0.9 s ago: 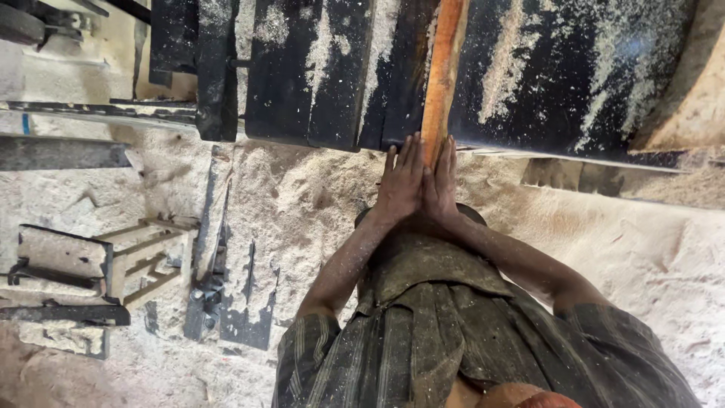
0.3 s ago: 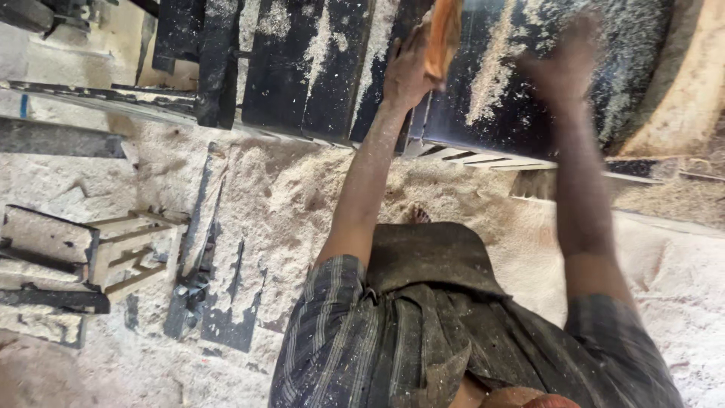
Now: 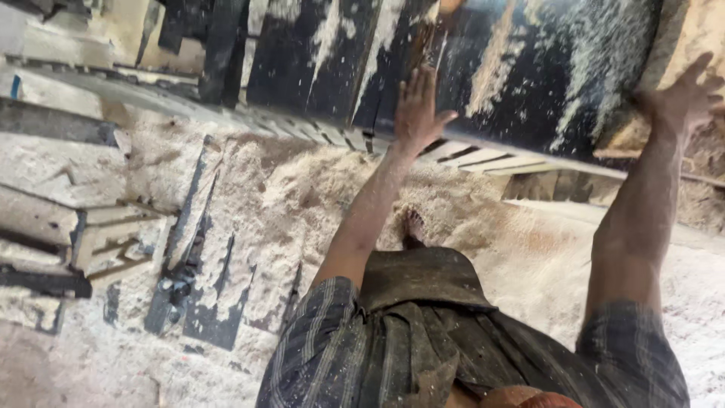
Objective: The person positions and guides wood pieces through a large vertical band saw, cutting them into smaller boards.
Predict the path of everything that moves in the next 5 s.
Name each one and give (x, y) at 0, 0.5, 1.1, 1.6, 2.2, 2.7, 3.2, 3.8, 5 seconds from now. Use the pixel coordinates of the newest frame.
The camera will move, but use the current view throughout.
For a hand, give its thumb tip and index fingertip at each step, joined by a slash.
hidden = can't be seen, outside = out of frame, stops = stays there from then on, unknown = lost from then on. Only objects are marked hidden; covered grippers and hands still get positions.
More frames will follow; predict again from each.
thick curved pale wood slab: (691, 57) (534, 191) (455, 272) (435, 289) (453, 283) (458, 295) (460, 286) (457, 268) (445, 175)
left hand: (455, 114)/(428, 69) (478, 280)/(462, 221) (443, 331)/(428, 285) (427, 406)/(410, 334) outside/(416, 350) outside/(419, 375) outside/(422, 368) (424, 406)/(419, 345) (422, 294)/(416, 237)
right hand: (632, 101)/(714, 56) (540, 204)/(538, 198) (441, 286)/(465, 251) (428, 358)/(462, 307) (434, 382)/(469, 322) outside/(469, 341) (441, 388)/(478, 333) (441, 357)/(471, 311) (440, 242)/(463, 207)

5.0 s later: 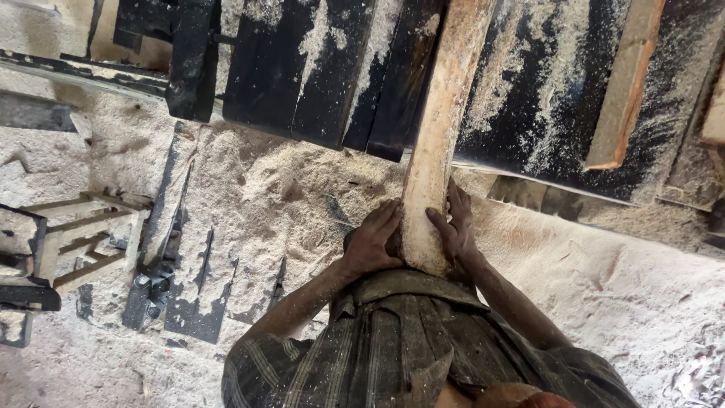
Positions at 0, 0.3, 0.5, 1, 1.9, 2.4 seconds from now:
narrow wooden board with orange edge: (625, 79) (625, 79) (625, 79) (625, 79) (625, 79) (531, 100)
thick curved pale wood slab: (444, 119) (446, 100) (446, 86) (453, 55) outside hidden
left hand: (404, 268)/(399, 208) (409, 246)/(404, 188) (411, 227)/(407, 172) (415, 188)/(414, 126) (438, 27)/(432, 9) (456, 177)/(436, 134)
right hand: (426, 209)/(449, 176) (430, 208)/(452, 168) (428, 207)/(455, 165) (436, 157)/(462, 115) outside (515, 133)/(546, 100)

